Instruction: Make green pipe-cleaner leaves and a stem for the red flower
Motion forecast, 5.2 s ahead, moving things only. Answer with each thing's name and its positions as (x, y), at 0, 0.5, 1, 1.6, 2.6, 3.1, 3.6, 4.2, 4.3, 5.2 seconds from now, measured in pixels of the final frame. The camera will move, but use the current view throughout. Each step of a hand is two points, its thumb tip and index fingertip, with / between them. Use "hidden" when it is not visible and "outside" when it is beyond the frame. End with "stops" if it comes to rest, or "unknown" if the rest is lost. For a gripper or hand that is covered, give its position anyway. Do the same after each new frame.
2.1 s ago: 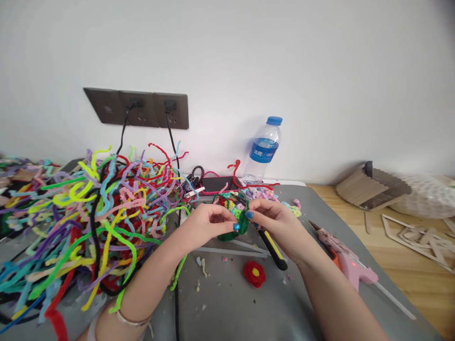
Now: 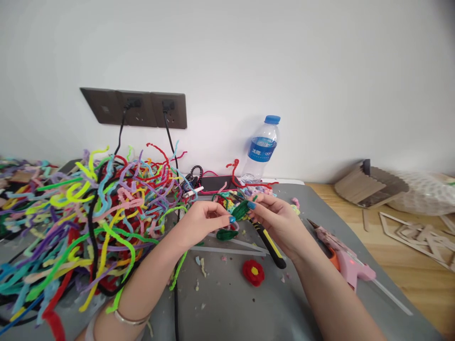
green pipe-cleaner leaf: (240, 210) (239, 206) (241, 201) (238, 201) (238, 197) (235, 196) (243, 204) (245, 207) stops
pink hot glue gun: (345, 260) (345, 260) (345, 260) (345, 260) (345, 260) (355, 264) (405, 259) (310, 255) (308, 254) (314, 254)
left hand: (235, 219)/(229, 225) (232, 213)/(236, 204) (226, 204)/(232, 206) (227, 205)/(229, 202) (230, 206)/(224, 203) (227, 204)/(222, 201) (229, 208)/(229, 207) (234, 214)/(232, 213) stops
right hand: (247, 203)/(252, 209) (249, 199)/(252, 205) (252, 197)/(248, 195) (243, 204)/(248, 204) (348, 237)/(355, 263) (336, 270)/(357, 305) (387, 273)/(343, 262) (302, 272)/(290, 317) (299, 271)/(282, 303) (300, 270)/(283, 297)

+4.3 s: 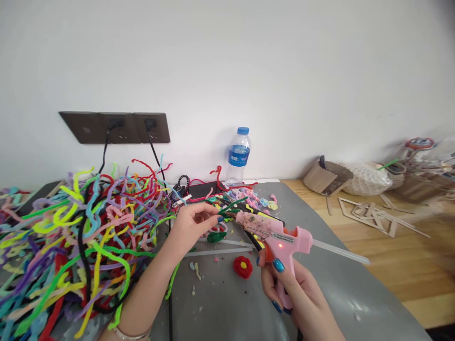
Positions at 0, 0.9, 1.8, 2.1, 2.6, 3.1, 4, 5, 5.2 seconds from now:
pink hot glue gun: (280, 241) (283, 240) (289, 238) (291, 238) (297, 238) (298, 237) (325, 241) stops
left hand: (220, 218)/(219, 216) (220, 217)/(219, 217) (218, 216)/(218, 216) (217, 216)/(217, 215) (216, 216)/(216, 214) (217, 216)/(217, 214) (215, 213)/(214, 208) stops
right hand: (273, 255)/(266, 287) (273, 254)/(266, 281) (279, 253)/(276, 282) (281, 252)/(282, 285) (289, 253)/(274, 264) (289, 250)/(271, 260) (323, 235)/(318, 239) unknown

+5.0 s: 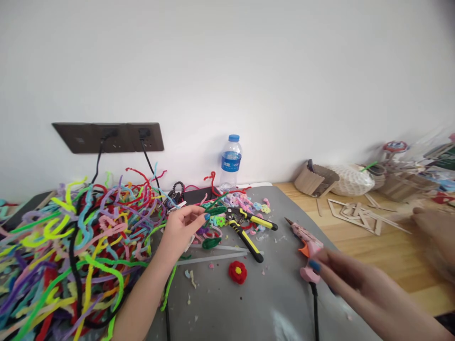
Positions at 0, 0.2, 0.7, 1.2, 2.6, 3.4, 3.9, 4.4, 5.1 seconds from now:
green pipe-cleaner leaf: (216, 209) (217, 212) (222, 218) (222, 219) (221, 219) (217, 214) (216, 213) (214, 211) (212, 208)
left hand: (209, 217)/(206, 214) (210, 219)/(207, 216) (213, 223)/(210, 221) (212, 223)/(208, 223) (212, 224)/(209, 223) (211, 217)/(206, 217) (210, 215)/(204, 216) (209, 213)/(203, 215) (205, 212)/(201, 211)

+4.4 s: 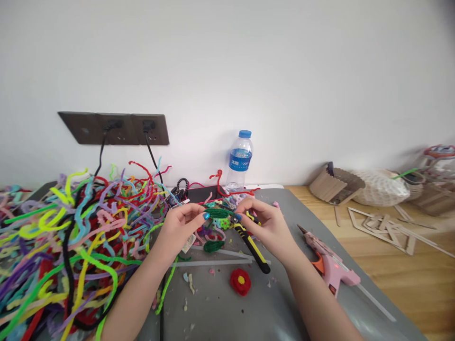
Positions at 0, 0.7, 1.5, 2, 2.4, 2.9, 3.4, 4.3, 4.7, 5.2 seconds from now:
left hand: (212, 215)/(206, 216) (207, 213)/(204, 211) (209, 214)/(205, 213) (212, 217)/(207, 217) (214, 222)/(211, 221) (212, 222)/(209, 220) (212, 227)/(212, 227) (210, 223)/(208, 224) (209, 222)/(207, 221) (209, 222)/(206, 220)
right hand: (239, 214)/(237, 217) (231, 213)/(231, 215) (231, 207)/(231, 211) (227, 210)/(229, 215) (227, 209)/(229, 214) (231, 207)/(232, 210) (235, 206)/(234, 206) (237, 205)/(239, 209) stops

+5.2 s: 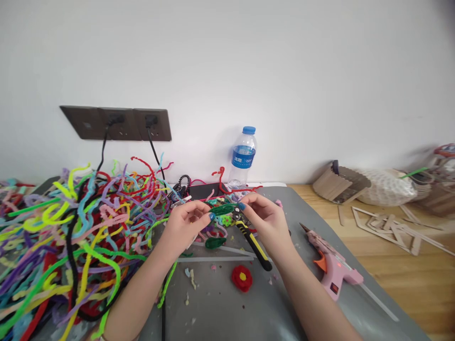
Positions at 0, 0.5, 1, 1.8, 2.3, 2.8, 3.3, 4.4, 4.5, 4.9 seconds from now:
right hand: (238, 204)/(240, 207) (235, 206)/(237, 209) (236, 204)/(239, 208) (233, 207)/(236, 211) (234, 205)/(237, 210) (233, 206)/(234, 210) (233, 206)/(235, 211) (231, 206)/(233, 214) stops

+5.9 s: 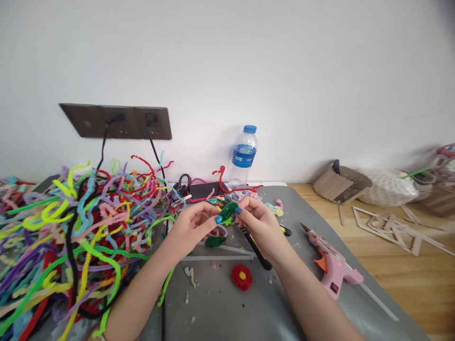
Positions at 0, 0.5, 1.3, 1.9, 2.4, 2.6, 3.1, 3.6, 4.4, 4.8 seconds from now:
left hand: (222, 219)/(220, 217) (220, 215)/(216, 223) (219, 221)/(216, 228) (217, 221)/(220, 212) (217, 216)/(219, 215) (217, 216)/(220, 218) (215, 216)/(218, 216) (216, 217)/(217, 218) stops

